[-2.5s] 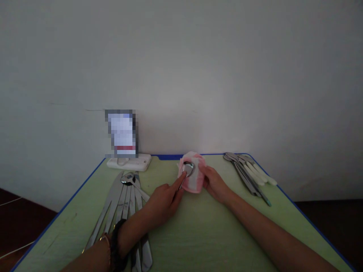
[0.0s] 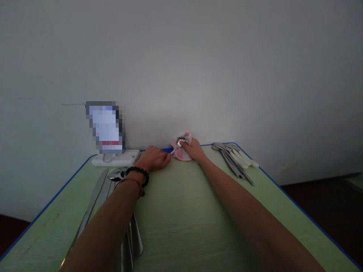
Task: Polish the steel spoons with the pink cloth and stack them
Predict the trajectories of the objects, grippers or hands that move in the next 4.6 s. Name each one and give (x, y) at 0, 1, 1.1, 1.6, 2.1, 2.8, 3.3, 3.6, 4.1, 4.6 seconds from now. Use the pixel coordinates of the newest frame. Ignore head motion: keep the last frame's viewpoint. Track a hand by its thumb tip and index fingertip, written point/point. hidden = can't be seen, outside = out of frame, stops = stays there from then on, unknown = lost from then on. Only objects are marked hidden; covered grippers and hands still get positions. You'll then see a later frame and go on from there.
steel spoon: (176, 148) (175, 148) (175, 149) (175, 149) (175, 149) (176, 155) (174, 162) (174, 163) (178, 160) (178, 163)
pink and white cloth: (182, 147) (182, 146) (182, 147) (182, 147) (181, 148) (182, 152) (182, 158) (183, 158) (188, 149) (184, 156)
left hand: (171, 154)/(162, 161) (170, 155)/(162, 161) (170, 155)/(162, 161) (169, 155)/(163, 161) (169, 156)/(162, 162) (173, 162)/(162, 170) (169, 172)/(164, 176) (170, 172)/(166, 177) (169, 170)/(172, 160) (171, 171)/(172, 174)
right hand: (181, 141)/(179, 143) (181, 140)/(180, 145) (181, 140)/(180, 145) (181, 140)/(180, 144) (181, 140)/(180, 144) (184, 145)/(181, 145) (182, 152)/(179, 155) (182, 150)/(178, 154) (189, 148)/(188, 145) (190, 147)/(182, 146)

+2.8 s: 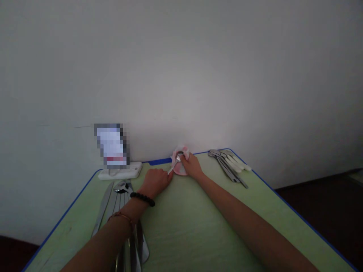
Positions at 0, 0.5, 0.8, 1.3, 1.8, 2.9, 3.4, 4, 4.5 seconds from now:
steel spoon: (175, 165) (174, 171) (173, 172) (177, 169) (177, 172) (175, 173) (178, 177) (175, 168) (176, 170)
left hand: (173, 172)/(163, 179) (170, 181)/(165, 185) (171, 181)/(167, 186) (170, 179)/(172, 169) (171, 179)/(172, 182) (170, 175)/(168, 178) (171, 180)/(170, 180) (168, 175)/(168, 170) (169, 177)/(170, 173)
right hand: (182, 154)/(179, 155) (181, 162)/(178, 164) (180, 160)/(177, 163) (186, 157)/(185, 155) (187, 156)/(180, 156) (179, 163)/(176, 163) (187, 150)/(181, 155) (184, 156)/(179, 157) (182, 158)/(181, 159)

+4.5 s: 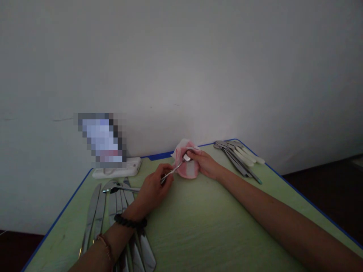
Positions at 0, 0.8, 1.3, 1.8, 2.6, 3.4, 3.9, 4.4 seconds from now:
steel spoon: (179, 166) (184, 164) (185, 164) (184, 162) (183, 167) (184, 166) (186, 168) (188, 169)
left hand: (172, 175)/(173, 169) (181, 193)/(188, 180) (183, 194)/(191, 178) (178, 186)/(186, 171) (180, 185)/(184, 177) (178, 186)/(185, 168) (182, 189)/(187, 170) (189, 202)/(195, 183)
right hand: (186, 153)/(184, 153) (190, 145)/(184, 147) (192, 143)/(181, 146) (196, 141)/(182, 144) (191, 143)/(181, 147) (190, 145)/(185, 148) (188, 148)/(185, 152) (186, 152)/(181, 153)

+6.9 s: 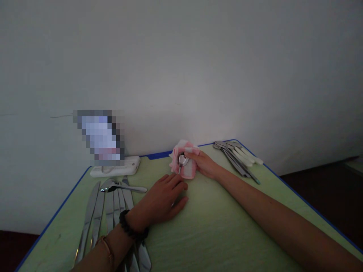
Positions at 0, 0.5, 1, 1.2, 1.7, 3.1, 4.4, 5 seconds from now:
steel spoon: (180, 168) (181, 164) (181, 164) (181, 165) (185, 168) (183, 164) (180, 161) (178, 159)
pink and white cloth: (184, 159) (186, 158) (187, 159) (186, 157) (186, 159) (188, 157) (186, 158) (191, 152)
left hand: (186, 199)/(187, 192) (181, 188)/(187, 186) (180, 185)/(185, 177) (181, 186)/(185, 183) (182, 186)/(185, 186) (175, 177)/(178, 165) (169, 168)/(168, 168) (169, 166)/(168, 167)
right hand: (185, 153)/(180, 153) (186, 151)/(182, 152) (186, 155)/(183, 153) (186, 154)/(183, 151) (194, 141)/(180, 148) (197, 141)/(184, 143) (196, 141)/(184, 143) (202, 139)/(190, 140)

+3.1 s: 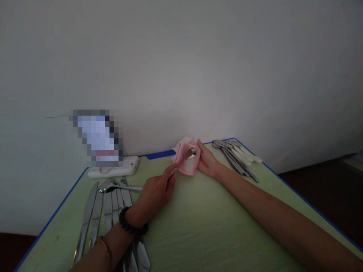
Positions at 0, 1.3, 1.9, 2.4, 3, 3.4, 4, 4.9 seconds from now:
steel spoon: (182, 162) (179, 160) (177, 158) (175, 157) (181, 160) stops
left hand: (174, 176)/(177, 163) (168, 167)/(167, 167) (168, 166)/(167, 166) (167, 165)/(167, 166) (172, 170)/(173, 177) (171, 170)/(172, 178) (168, 172)/(169, 169) (169, 169)/(171, 168)
right hand: (196, 139)/(182, 142) (195, 140)/(183, 142) (201, 137)/(189, 139) (196, 141)/(188, 139) (200, 138)/(190, 138) (195, 140)/(181, 143) (201, 137)/(188, 137) (200, 137)/(189, 139)

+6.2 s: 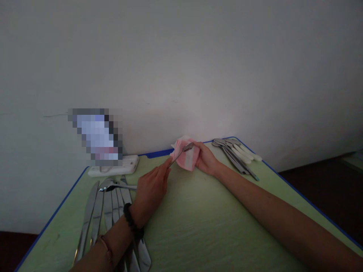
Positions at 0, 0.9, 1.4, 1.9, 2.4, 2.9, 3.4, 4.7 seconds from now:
steel spoon: (180, 154) (177, 166) (178, 166) (177, 162) (178, 164) (178, 165) (178, 165) (176, 168)
pink and white cloth: (185, 153) (183, 156) (185, 159) (187, 151) (183, 156) (186, 154) (184, 154) (178, 151)
left hand: (168, 171)/(173, 159) (171, 172)/(172, 175) (171, 173)/(173, 176) (171, 171)/(172, 174) (171, 173)/(173, 174) (172, 173)/(172, 175) (171, 172)/(172, 176) (172, 173)/(171, 183)
right hand: (192, 143)/(186, 142) (183, 155)/(182, 154) (181, 154)/(181, 158) (194, 137)/(186, 141) (184, 148)/(181, 150) (185, 149)/(183, 151) (184, 148)/(181, 148) (183, 150)/(173, 149)

